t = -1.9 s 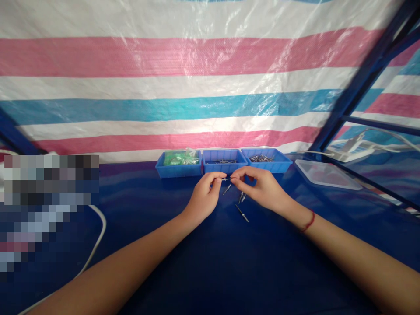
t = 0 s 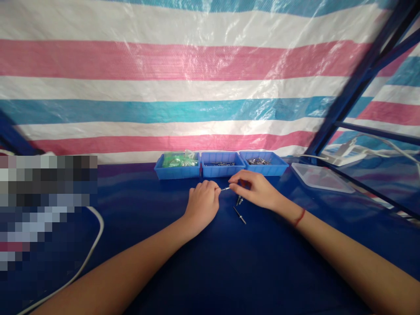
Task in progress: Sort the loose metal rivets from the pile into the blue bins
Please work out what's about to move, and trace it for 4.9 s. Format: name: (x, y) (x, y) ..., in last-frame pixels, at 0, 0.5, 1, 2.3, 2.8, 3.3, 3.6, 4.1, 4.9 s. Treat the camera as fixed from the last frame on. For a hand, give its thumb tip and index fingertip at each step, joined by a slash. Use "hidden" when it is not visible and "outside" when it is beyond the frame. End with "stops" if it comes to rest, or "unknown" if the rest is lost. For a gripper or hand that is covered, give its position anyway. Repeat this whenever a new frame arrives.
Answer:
metal rivet: (240, 216) (240, 216) (240, 216) (242, 218) (235, 198) (229, 180) (229, 179) (225, 181) hidden
left hand: (217, 189)/(218, 194) (226, 184)/(226, 183) (225, 183)/(226, 183) (240, 219)/(248, 216) (227, 186)/(229, 189) (226, 184)/(228, 184) (228, 185)/(229, 185) (226, 184)/(224, 181) (231, 196)/(236, 198)
right hand: (233, 183)/(231, 184) (230, 184)/(227, 187) (228, 184)/(226, 188) (266, 158)/(264, 153) (231, 189)/(224, 189) (231, 178)/(232, 183) (232, 179)/(232, 182) (230, 183)/(228, 187) (253, 161)/(253, 166)

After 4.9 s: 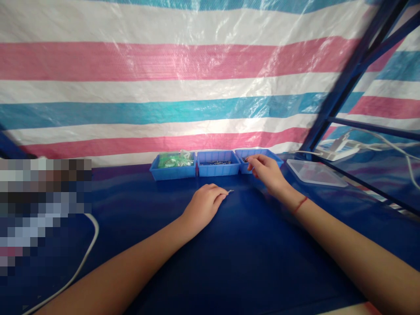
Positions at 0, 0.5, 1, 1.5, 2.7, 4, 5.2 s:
metal rivet: (228, 192) (222, 178) (222, 179) (219, 180) hidden hidden hidden
metal rivet: (234, 199) (234, 199) (234, 199) (234, 199) hidden (218, 181) hidden
left hand: (225, 194)/(231, 197) (217, 180)/(219, 178) (221, 183)/(222, 178) (222, 183)/(222, 181) (223, 185)/(222, 178) (220, 183)/(218, 179) (246, 250)/(252, 218)
right hand: (247, 159)/(247, 164) (226, 180)/(226, 182) (226, 179)/(226, 183) (223, 183)/(222, 188) (225, 188)/(223, 190) (222, 182)/(223, 187) unknown

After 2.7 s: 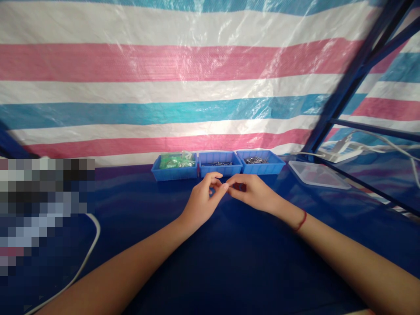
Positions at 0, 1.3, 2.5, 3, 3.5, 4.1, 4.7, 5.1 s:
blue plastic bin: (175, 170) (175, 170) (175, 170) (175, 170) (175, 170) (177, 171) (175, 189) (184, 198)
bunch of small green bags: (177, 161) (177, 161) (177, 161) (177, 161) (177, 161) (177, 161) (179, 179) (189, 186)
left hand: (226, 186)/(224, 179) (222, 184)/(220, 180) (250, 253)/(254, 220) (223, 231)/(228, 201) (224, 231)/(228, 202) (181, 184)/(181, 171) (178, 181)/(174, 170) (191, 189)/(189, 168)

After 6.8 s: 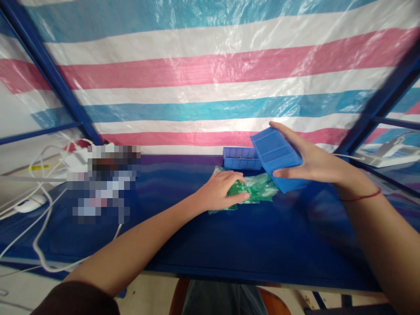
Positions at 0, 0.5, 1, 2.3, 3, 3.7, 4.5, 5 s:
blue plastic bin: (278, 158) (262, 120) (197, 153) (203, 156) stops
blue plastic bin: (241, 158) (241, 158) (241, 158) (241, 158) (241, 158) (243, 144) (319, 199) (309, 184)
bunch of small green bags: (246, 189) (244, 193) (239, 196) (241, 192) (238, 204) (235, 194) (237, 197) (237, 197)
bunch of dark metal fasteners: (241, 157) (241, 157) (241, 157) (241, 157) (241, 157) (270, 173) (315, 199) (303, 188)
left hand: (248, 197)/(247, 181) (244, 147)/(244, 135) (193, 159)/(199, 156) (241, 196)/(240, 180) (225, 187)/(225, 171) (258, 233)/(257, 219) (244, 233)/(242, 191) (245, 230)/(243, 187)
right hand: (270, 174)/(270, 123) (266, 159)/(279, 110) (235, 191)/(231, 174) (244, 199)/(239, 181) (239, 191)/(237, 172) (251, 152)/(249, 147) (330, 214)/(340, 178) (320, 192)/(332, 152)

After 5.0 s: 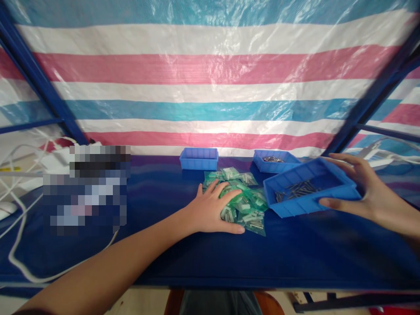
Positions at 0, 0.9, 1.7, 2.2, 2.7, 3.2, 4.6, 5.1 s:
blue plastic bin: (308, 188) (245, 180) (269, 178) (260, 127) (234, 157) (238, 159) (242, 158) (242, 158)
blue plastic bin: (276, 161) (276, 161) (276, 161) (276, 161) (276, 161) (276, 161) (277, 161) (305, 166)
bunch of dark metal fasteners: (299, 191) hidden (250, 190) stops
bunch of silver rivets: (272, 159) (272, 159) (272, 159) (272, 159) (272, 159) (272, 159) (272, 159) (300, 164)
left hand: (246, 236)/(242, 190) (250, 237)/(244, 182) (249, 228)/(250, 197) (211, 164)/(212, 154) (198, 161)/(200, 159) (205, 161)/(207, 158) (270, 220)/(268, 186) (272, 227)/(271, 197)
right hand: (317, 195)/(327, 156) (237, 180)/(225, 155) (260, 177)/(242, 155) (268, 131)/(270, 113) (246, 160)/(247, 157) (250, 163)/(248, 158) (296, 155)/(296, 157) (329, 166)/(334, 175)

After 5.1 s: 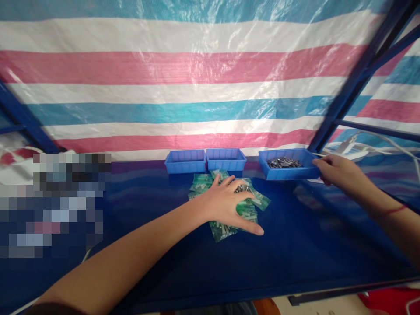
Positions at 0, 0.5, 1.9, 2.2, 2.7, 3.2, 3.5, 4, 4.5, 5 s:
blue plastic bin: (289, 164) hidden (229, 168) (234, 168) (246, 168) (251, 163) (264, 151) (263, 157) stops
bunch of silver rivets: (284, 163) hidden (228, 182) (232, 186) (239, 197) stops
left hand: (258, 232)/(257, 199) (257, 232)/(251, 186) (255, 231)/(239, 179) (255, 227)/(239, 184) (256, 227)/(247, 189) (256, 227)/(247, 195) (255, 224)/(247, 195) (248, 209)/(247, 194) (249, 208)/(247, 193) (240, 198)/(230, 175)

